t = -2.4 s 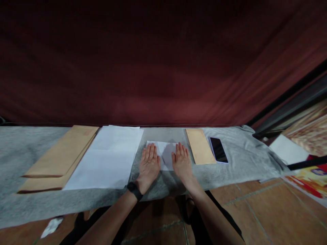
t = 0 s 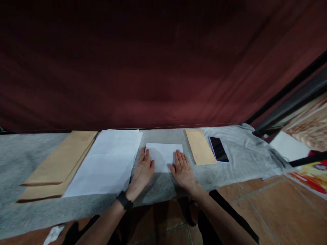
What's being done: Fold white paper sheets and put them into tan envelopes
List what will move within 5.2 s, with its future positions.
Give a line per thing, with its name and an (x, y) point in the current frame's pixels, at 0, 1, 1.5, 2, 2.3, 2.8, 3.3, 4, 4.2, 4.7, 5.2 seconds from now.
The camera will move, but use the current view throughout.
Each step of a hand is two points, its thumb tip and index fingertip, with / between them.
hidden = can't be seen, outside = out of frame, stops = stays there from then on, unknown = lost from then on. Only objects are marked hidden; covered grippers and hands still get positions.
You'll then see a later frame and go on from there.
folded white paper sheet: (164, 157) (172, 141) (164, 151) (164, 160) (163, 160) (163, 160) (163, 160) (163, 160) (163, 160) (160, 150) (169, 147)
left hand: (151, 160)/(147, 150) (154, 148)/(155, 145) (152, 158)/(146, 144) (146, 160)/(146, 145) (165, 164)/(165, 154) (156, 161)/(150, 151) (163, 161)/(165, 150) (151, 158)/(147, 146) (150, 157)/(145, 147) (151, 147)/(147, 139) (161, 158)/(160, 151)
right hand: (170, 166)/(175, 153) (177, 150)/(172, 143) (183, 150)/(183, 146) (172, 158)/(170, 149) (167, 165)/(165, 154) (171, 161)/(176, 150) (167, 159)/(168, 149) (171, 157)/(176, 148) (171, 158)/(176, 148) (161, 167)/(161, 150) (178, 149)/(171, 147)

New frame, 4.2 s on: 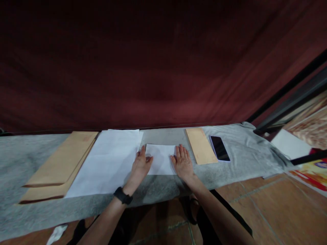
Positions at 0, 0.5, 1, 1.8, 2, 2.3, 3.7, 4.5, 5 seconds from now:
folded white paper sheet: (163, 159) (161, 150) (170, 147) (164, 160) stops
left hand: (151, 157)/(146, 147) (151, 147)/(148, 139) (162, 158)/(161, 151) (150, 161)/(147, 144) (149, 161)/(147, 144) (149, 162)/(150, 148) (158, 158)/(158, 151) (159, 160)/(154, 150) (159, 165)/(155, 153)
right hand: (172, 157)/(177, 147) (162, 167)/(162, 150) (179, 149)/(172, 146) (166, 163)/(165, 153) (164, 164)/(164, 153) (164, 163)/(164, 153) (173, 153)/(173, 147) (171, 156)/(174, 147) (173, 157)/(175, 147)

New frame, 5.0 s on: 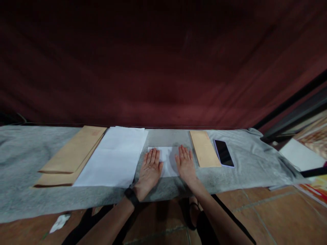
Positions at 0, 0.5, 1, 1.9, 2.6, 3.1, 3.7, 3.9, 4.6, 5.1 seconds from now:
left hand: (162, 164)/(159, 152) (164, 170)/(164, 157) (164, 164)/(164, 154) (164, 160)/(161, 150) (164, 162)/(164, 151) (165, 164)/(163, 153) (165, 166)/(164, 154) (162, 163)/(159, 152) (165, 169)/(165, 156) (160, 163)/(158, 152)
right hand: (176, 157)/(178, 148) (171, 165)/(171, 154) (176, 158)/(177, 151) (173, 158)/(178, 148) (172, 158)/(176, 149) (174, 158)/(180, 149) (173, 160)/(175, 150) (175, 158)/(181, 150) (171, 166)/(173, 154) (177, 160)/(180, 152)

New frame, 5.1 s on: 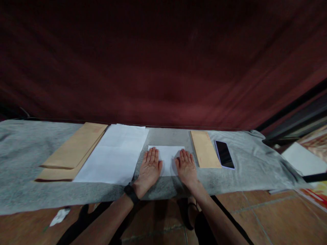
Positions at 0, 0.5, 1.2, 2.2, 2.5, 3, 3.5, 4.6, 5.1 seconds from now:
folded white paper sheet: (167, 161) (167, 161) (167, 161) (165, 150) (165, 151) (165, 157) (165, 159) (166, 156) (165, 155)
left hand: (160, 162)/(158, 151) (163, 156)/(165, 147) (159, 152)/(157, 148) (156, 156)/(155, 156) (156, 158)/(155, 156) (160, 162)/(158, 155) (172, 163)/(177, 157) (157, 159)/(156, 162) (154, 156)/(153, 157)
right hand: (177, 160)/(180, 151) (169, 158)/(171, 148) (182, 156)/(183, 147) (176, 154)/(175, 144) (164, 178)/(163, 158) (172, 175)/(164, 171) (170, 181)/(163, 176) (179, 160)/(179, 165) (177, 158)/(179, 159)

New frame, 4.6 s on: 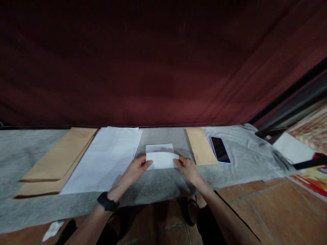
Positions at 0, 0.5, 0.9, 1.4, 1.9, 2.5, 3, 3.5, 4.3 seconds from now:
left hand: (153, 161)/(152, 164) (149, 158)/(148, 159) (149, 155)/(147, 155) (149, 153)/(147, 153) (149, 152)/(146, 152) (166, 161)/(163, 150) (158, 157)/(153, 147) (154, 158)/(151, 147) (161, 163)/(162, 152)
right hand: (175, 160)/(175, 165) (173, 158)/(175, 158) (172, 154)/(176, 154) (164, 154)/(163, 148) (161, 160)/(164, 149) (165, 161)/(164, 150) (171, 156)/(172, 146) (171, 156)/(172, 145) (163, 157)/(163, 149)

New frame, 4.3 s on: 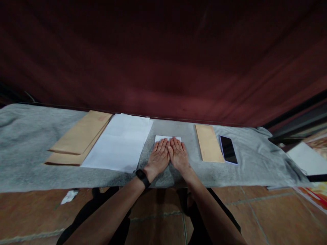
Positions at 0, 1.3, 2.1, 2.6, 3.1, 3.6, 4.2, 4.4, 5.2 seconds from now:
left hand: (168, 154)/(169, 143) (162, 149)/(159, 139) (164, 151)/(160, 140) (166, 152)/(163, 141) (171, 158)/(170, 147) (169, 159)/(170, 148) (164, 153)/(163, 142) (162, 152)/(161, 142) (176, 165)/(178, 154)
right hand: (170, 148)/(171, 140) (182, 147)/(184, 140) (181, 150)/(181, 153) (181, 151)/(180, 148) (182, 155)/(180, 153) (172, 152)/(170, 145) (173, 154)/(176, 143) (175, 153)/(178, 143) (182, 152)/(180, 144)

